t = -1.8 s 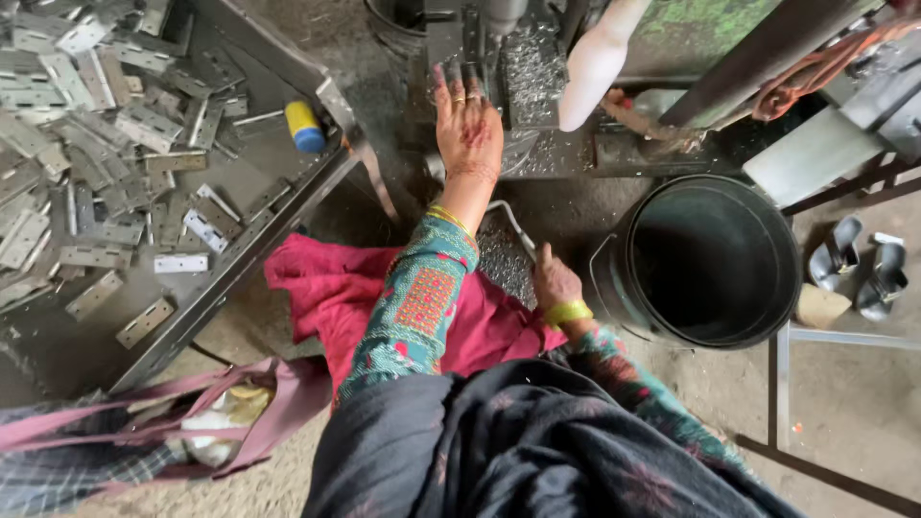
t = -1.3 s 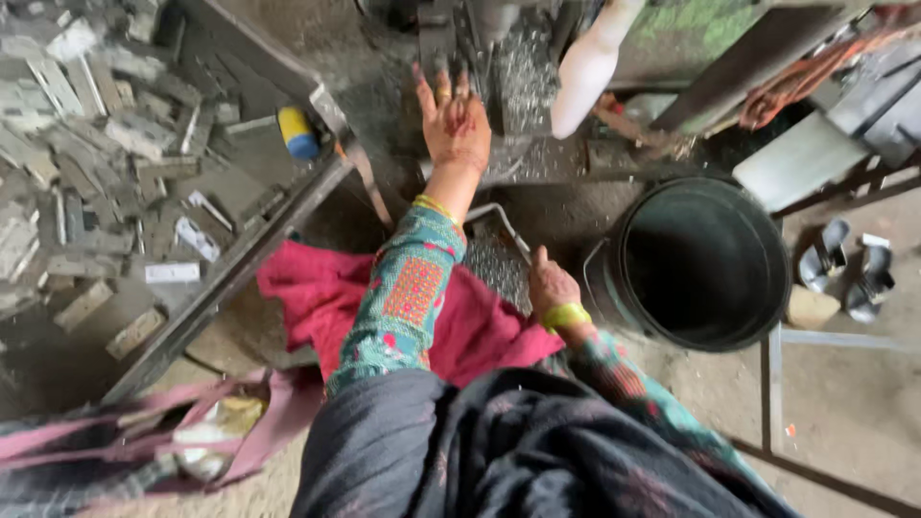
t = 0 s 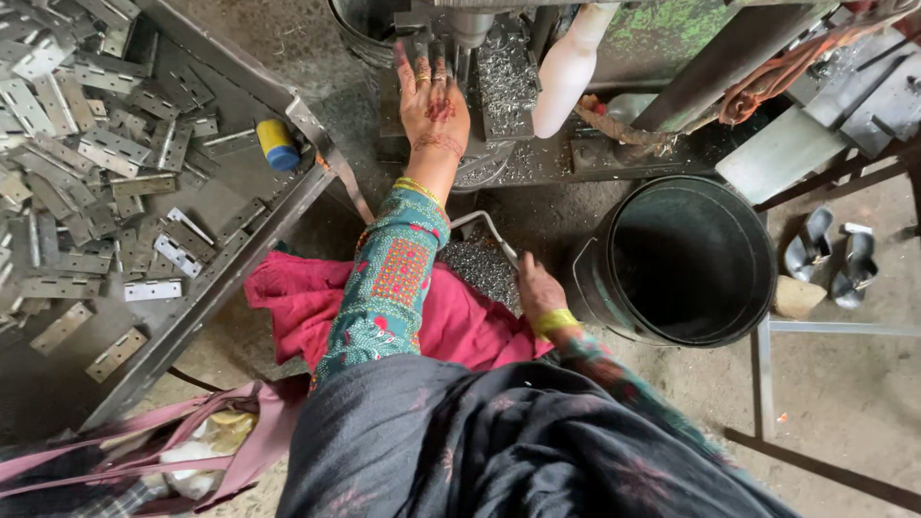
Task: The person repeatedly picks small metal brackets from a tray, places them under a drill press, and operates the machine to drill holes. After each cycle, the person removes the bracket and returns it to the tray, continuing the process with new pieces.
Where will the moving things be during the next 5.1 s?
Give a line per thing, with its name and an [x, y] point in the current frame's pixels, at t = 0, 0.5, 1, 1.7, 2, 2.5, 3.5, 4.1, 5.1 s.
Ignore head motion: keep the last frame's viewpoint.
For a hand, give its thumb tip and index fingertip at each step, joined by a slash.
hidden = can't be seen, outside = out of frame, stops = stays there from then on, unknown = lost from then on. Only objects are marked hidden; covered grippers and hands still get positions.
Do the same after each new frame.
bent metal lever handle: [502, 242] [506, 211] [503, 206] [502, 205] [504, 211] [508, 224] [507, 231] [495, 201] [509, 221]
steel hinge with holes: [448, 60] [460, 125] [459, 118] [461, 110] [459, 89] [461, 77] [451, 58] hidden hidden
left hand: [455, 81]/[449, 56] [480, 159]/[463, 124] [469, 149]/[461, 145] [433, 111]/[427, 83] [466, 123]/[453, 105] [448, 111]/[444, 85] [458, 92]/[446, 67] [261, 177]/[248, 148] [224, 216]/[212, 199]
right hand: [522, 274]/[530, 255] [518, 214]/[530, 193] [514, 213]/[526, 201] [523, 217]/[525, 198] [530, 240]/[532, 225] [532, 258]/[537, 242] [526, 261]/[532, 241] [519, 201]/[535, 187] [518, 247]/[537, 222]

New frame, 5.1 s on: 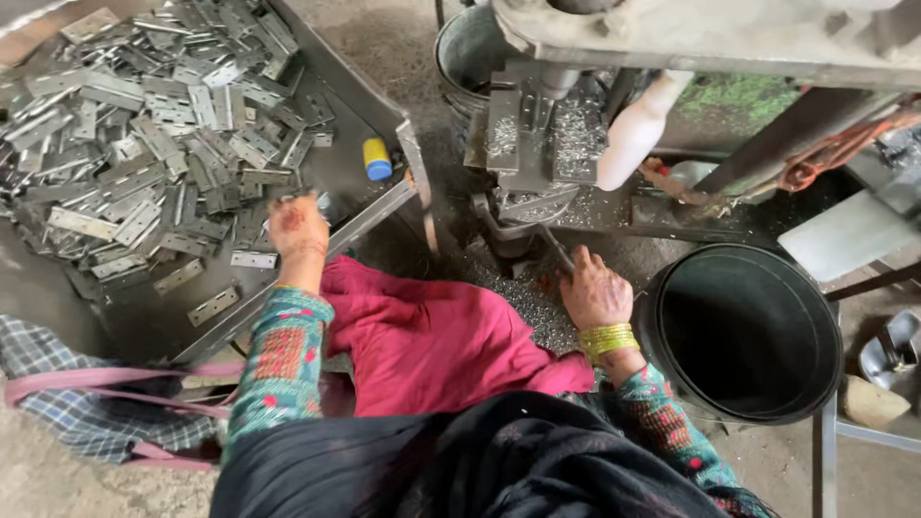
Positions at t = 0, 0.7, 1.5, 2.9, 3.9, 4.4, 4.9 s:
bent metal lever handle: [555, 249] [555, 244] [545, 263] [553, 274] [560, 236] [554, 255] [554, 263]
steel hinge with holes: [319, 204] [525, 153] [522, 124] [533, 113] [535, 158] [529, 128] [530, 117]
left hand: [319, 205]/[314, 190] [529, 182]/[525, 167] [482, 131]/[481, 109] [528, 133]/[527, 113] [538, 172]/[533, 158] [527, 149]/[525, 135] [528, 140]/[524, 133]
right hand: [560, 274]/[581, 254] [554, 272]/[580, 254] [545, 283]/[563, 282] [555, 293]/[571, 292] [573, 234]/[585, 223] [562, 275]/[577, 268] [559, 286]/[576, 286]

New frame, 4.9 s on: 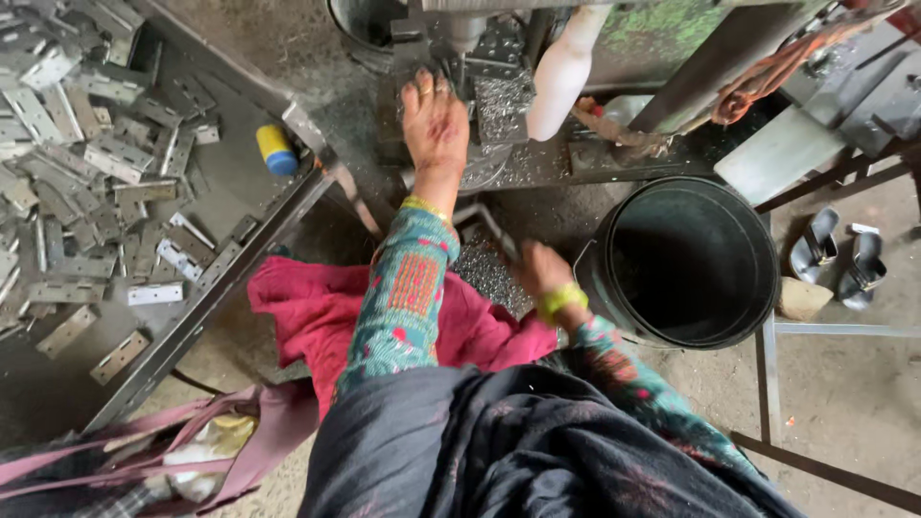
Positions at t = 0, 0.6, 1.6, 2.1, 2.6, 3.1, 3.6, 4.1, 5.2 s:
bent metal lever handle: [499, 235] [499, 235] hidden hidden hidden hidden hidden [497, 213] [500, 214]
left hand: [448, 106]/[443, 97] [444, 117]/[441, 108] [529, 55]/[515, 47] [509, 32]/[524, 30] [522, 91]/[514, 95] [534, 110]/[524, 90] [509, 153]/[513, 132] [371, 23]/outside [181, 224]/[158, 212]
right hand: [508, 258]/[526, 254] [506, 262]/[522, 258] [507, 234]/[514, 214] [508, 236]/[514, 223] [505, 233]/[517, 220] [504, 234]/[515, 221] [502, 242]/[518, 223] [498, 233]/[515, 219] [512, 234]/[533, 217]

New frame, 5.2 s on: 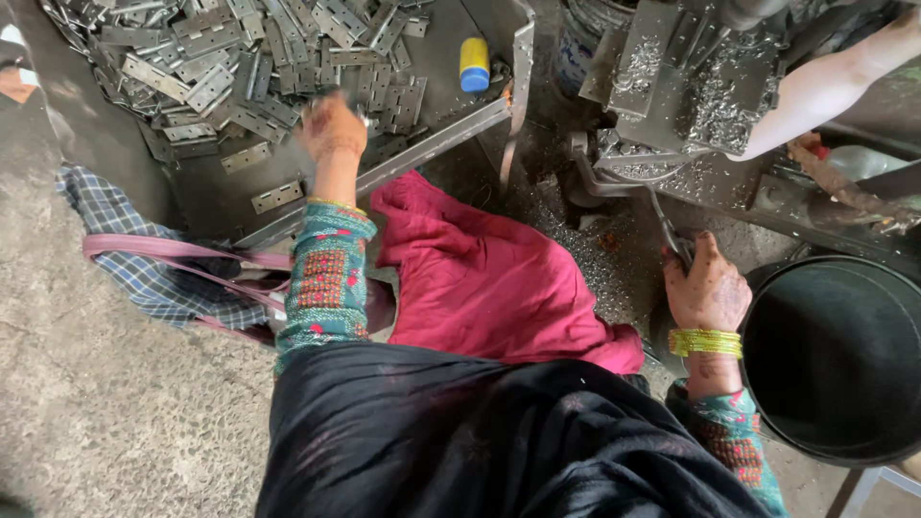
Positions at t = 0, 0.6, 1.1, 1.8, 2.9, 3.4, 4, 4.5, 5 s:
bent metal lever handle: [663, 226] [664, 227] [659, 225] [669, 247] [649, 224] [633, 249] [641, 234] [664, 217] [664, 218]
small stack of steel hinges: [354, 112] [412, 99] [384, 117] [576, 263] [666, 70] [665, 69] [670, 41] [663, 79] [669, 89]
left hand: [357, 111]/[344, 93] [384, 112]/[385, 112] [380, 115]/[374, 86] [576, 262]/[582, 232] [646, 123]/[646, 114] [638, 107]/[640, 96] [655, 81]/[653, 73] [654, 134]/[645, 110] [681, 104]/[676, 86]
right hand: [666, 251]/[697, 244] [666, 248]/[688, 244] [658, 254]/[681, 245] [578, 286]/[591, 252] [664, 259]/[674, 243] [629, 274]/[647, 281] [637, 269]/[652, 279] [679, 228]/[727, 203] [688, 227]/[741, 198]

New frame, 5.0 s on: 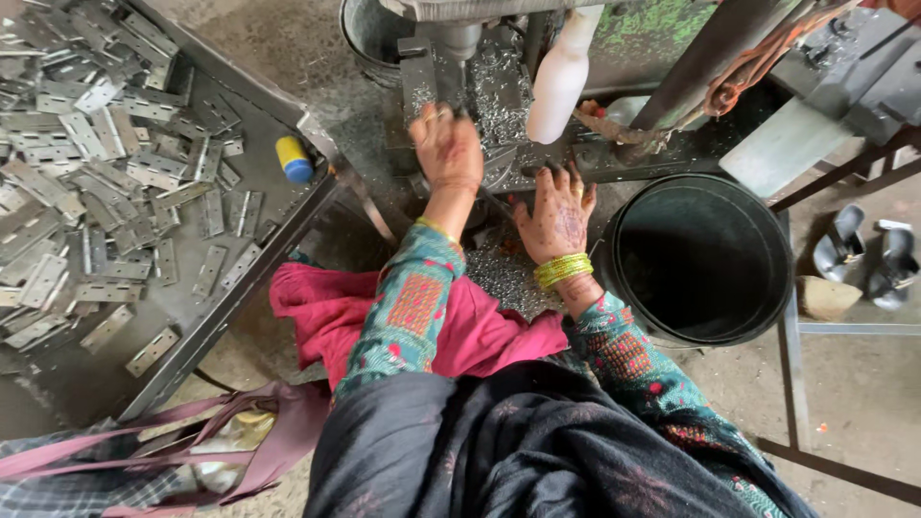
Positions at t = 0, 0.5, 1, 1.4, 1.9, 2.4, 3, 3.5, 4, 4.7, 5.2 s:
bent metal lever handle: [501, 207] [501, 211] [508, 245] [508, 240] [507, 241] [509, 240] [504, 200] [495, 199] [497, 209] [504, 215] [508, 241]
small stack of steel hinges: [455, 112] [447, 110] [450, 102] [454, 86] [447, 88] [438, 88] hidden hidden hidden hidden hidden
small stack of steel hinges: hidden hidden hidden hidden hidden hidden [233, 198] [257, 199] [253, 191] [451, 129] [443, 94]
left hand: [469, 119]/[459, 108] [463, 145]/[457, 119] [451, 129]/[450, 118] [453, 121]/[450, 105] [451, 130]/[448, 118] [456, 120]/[448, 98] [254, 208]/[231, 197] [266, 203]/[237, 201] [254, 202]/[236, 182] [463, 157]/[457, 142] [451, 117]/[452, 107]
right hand: [520, 205]/[543, 167] [501, 227]/[520, 193] [509, 264]/[525, 260] [512, 260]/[532, 258] [506, 261]/[524, 260] [516, 264]/[529, 258] [519, 180]/[547, 153] [509, 201]/[527, 179] [512, 221]/[528, 190] [521, 226]/[536, 196] [507, 259]/[528, 255]

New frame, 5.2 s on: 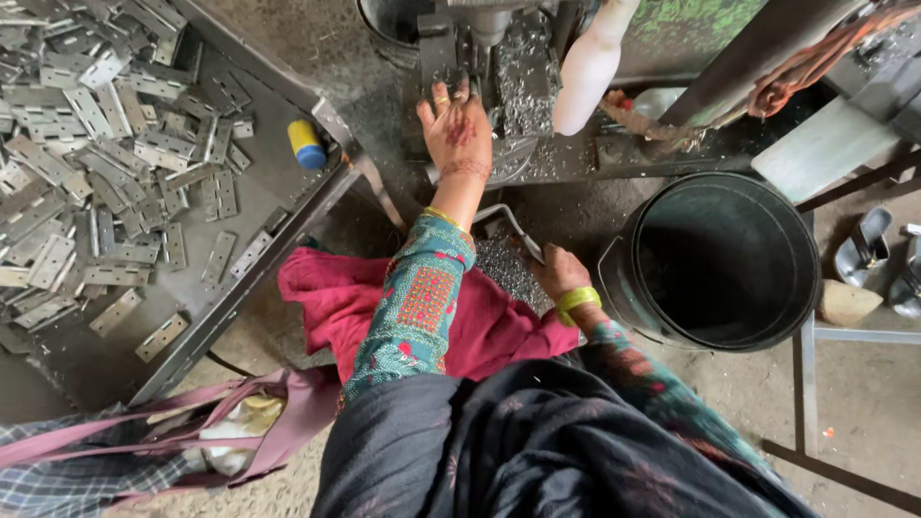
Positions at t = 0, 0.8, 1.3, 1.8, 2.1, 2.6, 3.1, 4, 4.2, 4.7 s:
bent metal lever handle: [524, 237] [521, 218] [522, 209] [529, 221] [525, 219] [522, 236] [521, 230] [536, 192] [536, 192] [521, 203]
small stack of steel hinges: [463, 83] [465, 63] [470, 73] [473, 98] [471, 119] [469, 83] [467, 69] hidden hidden hidden
left hand: [471, 107]/[472, 97] [472, 98]/[470, 103] [484, 118]/[471, 96] [481, 111]/[478, 111] [477, 154]/[472, 169] [465, 114]/[460, 106] [471, 99]/[465, 95] [296, 197]/[269, 181] [242, 185]/[219, 173] [238, 202]/[206, 176]
right hand: [521, 256]/[543, 253] [546, 246]/[546, 224] [546, 205]/[551, 196] [557, 191]/[573, 188] [542, 196]/[564, 194] [531, 245]/[546, 248] [535, 236]/[547, 243] [577, 152]/[593, 131] [568, 150]/[582, 139] [536, 204]/[556, 190]

